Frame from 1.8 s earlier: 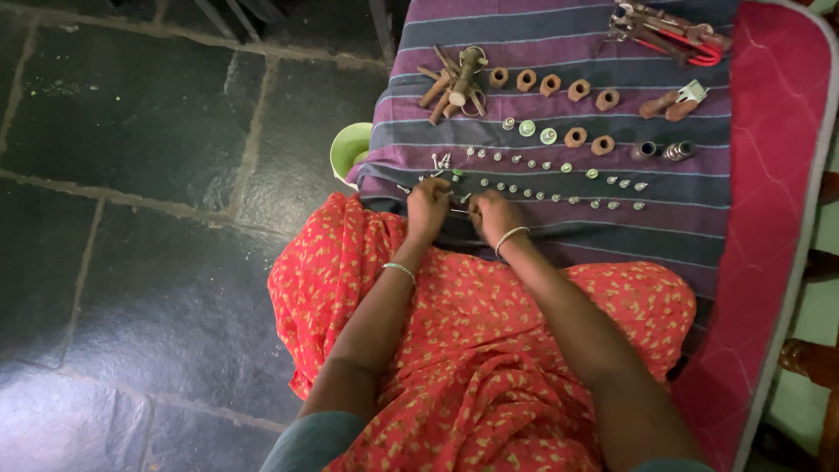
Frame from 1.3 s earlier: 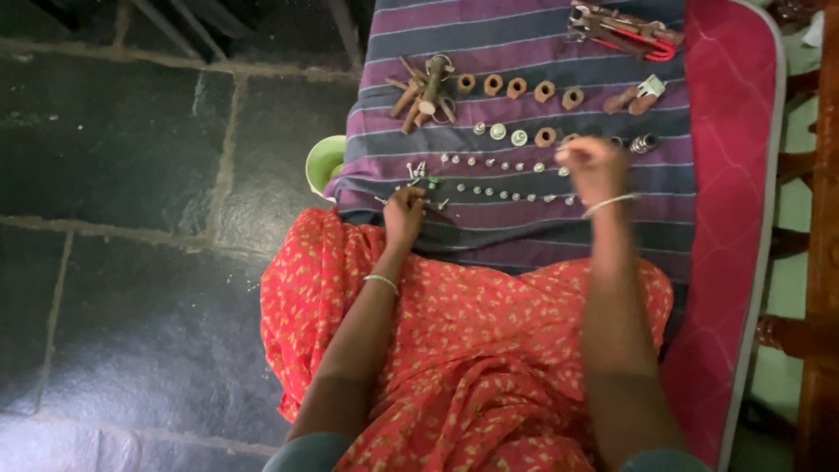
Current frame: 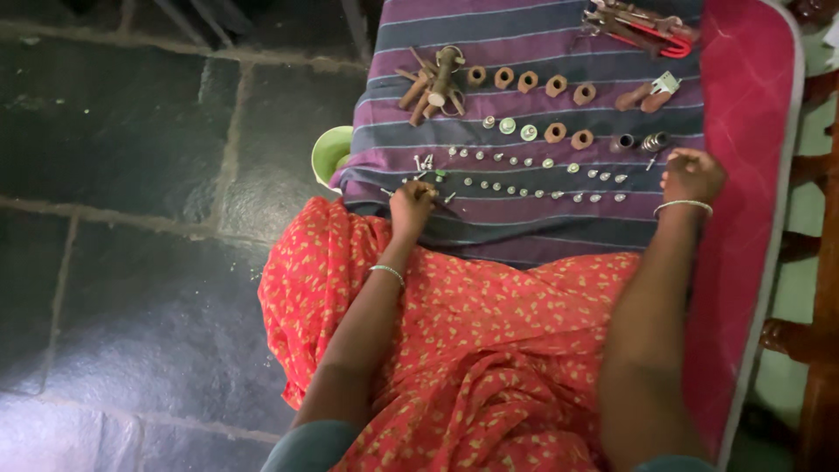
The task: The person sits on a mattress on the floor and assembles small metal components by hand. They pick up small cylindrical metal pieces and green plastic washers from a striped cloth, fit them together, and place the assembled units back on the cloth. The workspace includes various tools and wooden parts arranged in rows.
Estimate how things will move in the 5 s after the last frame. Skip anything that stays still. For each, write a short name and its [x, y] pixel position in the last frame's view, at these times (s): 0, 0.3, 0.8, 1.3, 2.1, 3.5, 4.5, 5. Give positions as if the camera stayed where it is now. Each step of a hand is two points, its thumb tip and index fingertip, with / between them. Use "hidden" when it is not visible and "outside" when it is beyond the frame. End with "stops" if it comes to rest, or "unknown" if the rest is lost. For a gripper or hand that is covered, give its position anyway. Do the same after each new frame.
silver screw with washer: hidden hidden [456, 204] [493, 177] [501, 119] stops
silver screw with washer: [468, 181] [468, 181] [468, 181] [468, 181] [468, 181] [469, 188] [519, 121] [518, 122]
left hand: [431, 192]/[432, 190] [436, 187]/[441, 185] [458, 208]/[460, 211] [438, 194]/[444, 192] [462, 212]/[458, 206] stops
right hand: [675, 154]/[672, 153] [556, 161]/[554, 161] [467, 213]/[457, 200] [495, 178]/[495, 172] [506, 117]/[498, 115] [474, 188]/[473, 188] [531, 132]/[526, 129] [539, 137]/[534, 123]

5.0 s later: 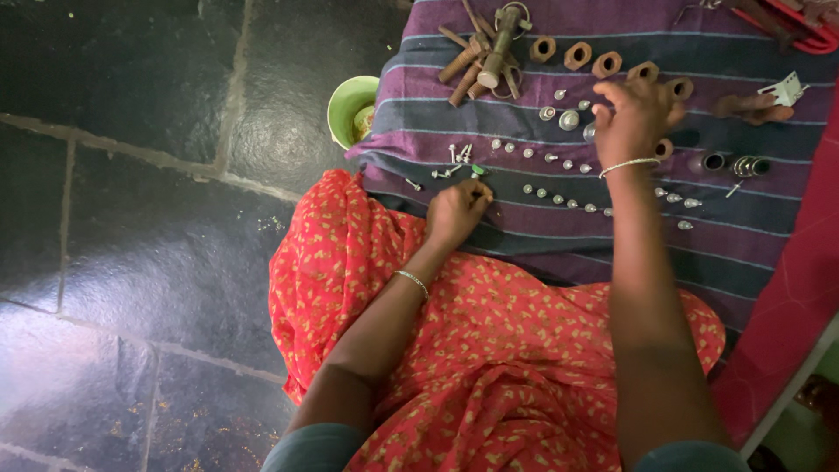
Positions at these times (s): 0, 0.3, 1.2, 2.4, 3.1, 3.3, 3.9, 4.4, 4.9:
silver screw with washer: [527, 189] [527, 189] [611, 103] [602, 109] stops
silver screw with washer: [541, 193] [541, 193] [541, 193] [538, 192] [635, 106] [625, 109] stops
silver screw with washer: [557, 199] [557, 199] [557, 199] [557, 199] [557, 199] [557, 199] [557, 199] [553, 199] [642, 136]
right hand: [599, 114]/[597, 98] [566, 138]/[563, 138] [624, 103]/[621, 103] [545, 177]/[550, 178] [643, 104]/[640, 98] [636, 109]/[635, 101] [643, 122]/[641, 106] [560, 185]/[555, 185] [656, 121]/[648, 125]

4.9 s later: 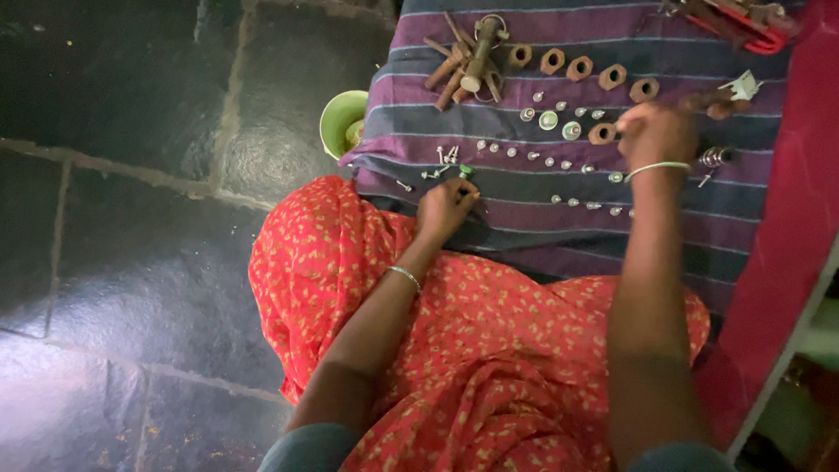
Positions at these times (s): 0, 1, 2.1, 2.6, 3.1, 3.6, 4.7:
silver screw with washer: [619, 131] [618, 110] stops
silver screw with washer: [556, 199] [556, 199] [651, 109] [639, 115] stops
silver screw with washer: [573, 202] [573, 202] [573, 202] [573, 202] [573, 202] [574, 191] [520, 81]
right hand: [632, 119]/[625, 124] [638, 121]/[643, 108] [664, 108]/[658, 103] [642, 118]/[644, 107] [625, 171]/[627, 163] [576, 176]/[574, 172] [540, 80]/[532, 70]

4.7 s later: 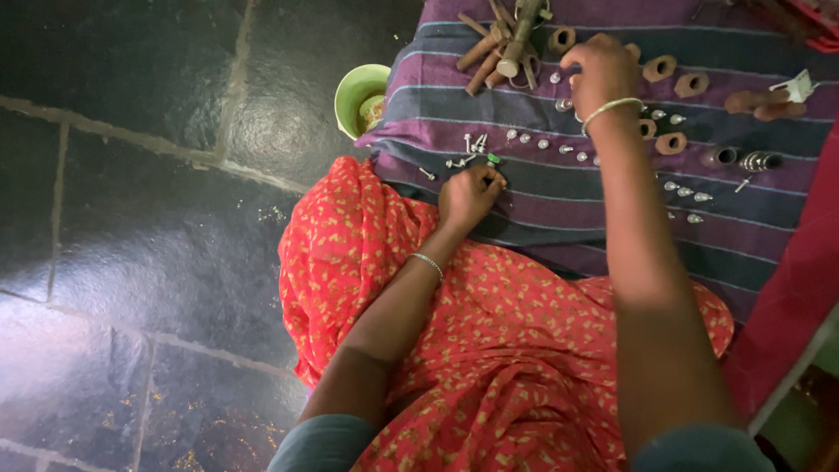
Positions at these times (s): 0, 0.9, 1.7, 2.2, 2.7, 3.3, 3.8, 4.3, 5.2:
silver screw with washer: hidden [621, 205] [519, 109] [536, 108] [540, 101] [536, 102] [529, 100] [518, 120] [519, 117]
right hand: [575, 76]/[568, 65] [622, 203]/[633, 193] [527, 103]/[524, 103] [543, 99]/[538, 100] [634, 128]/[630, 124] [541, 96]/[540, 96] [536, 103]/[541, 100] [528, 106]/[522, 108] [646, 208]/[653, 197]

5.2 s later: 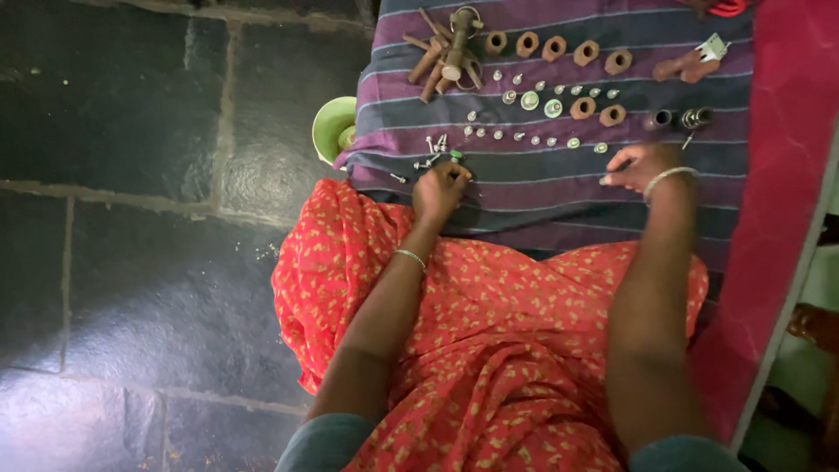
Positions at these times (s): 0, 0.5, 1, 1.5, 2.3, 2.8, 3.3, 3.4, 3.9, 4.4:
silver screw with washer: [606, 180] [643, 109] [623, 92] [629, 88] stops
silver screw with washer: [619, 181] [619, 181] [619, 181] [619, 181] [618, 167] [649, 92] stops
silver screw with washer: [647, 180] [647, 180] [647, 180] [647, 180] [647, 180] [647, 180] [647, 180] [647, 180] [645, 178] [675, 95]
right hand: [607, 184]/[612, 173] [662, 111]/[655, 107] [640, 97]/[638, 92] [662, 145]/[666, 141] [631, 150]/[639, 148] [665, 105]/[660, 96] [676, 89]/[677, 83] [701, 105]/[693, 102] [650, 179]/[654, 176] [692, 100]/[684, 94]

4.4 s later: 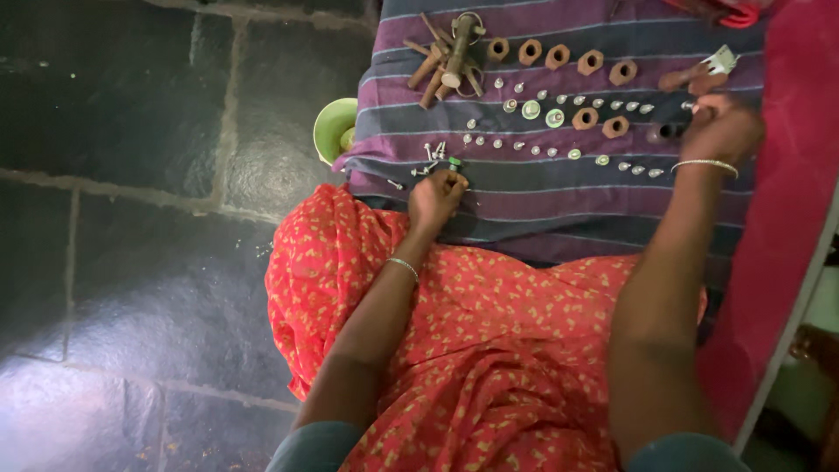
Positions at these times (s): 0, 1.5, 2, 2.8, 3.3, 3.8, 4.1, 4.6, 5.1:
silver screw with washer: [687, 106] hidden [672, 98] stops
small silver screw: hidden [468, 186] [463, 186] [482, 190] [480, 188] [479, 185] [479, 182] [478, 185] [486, 185]
right hand: [706, 110]/[698, 104] [641, 107]/[640, 105] [471, 227]/[470, 209] [482, 192]/[480, 188] [482, 189]/[481, 182] [485, 180]/[484, 182] [482, 186]/[484, 178] [485, 182]/[485, 182] [480, 188]/[483, 178]

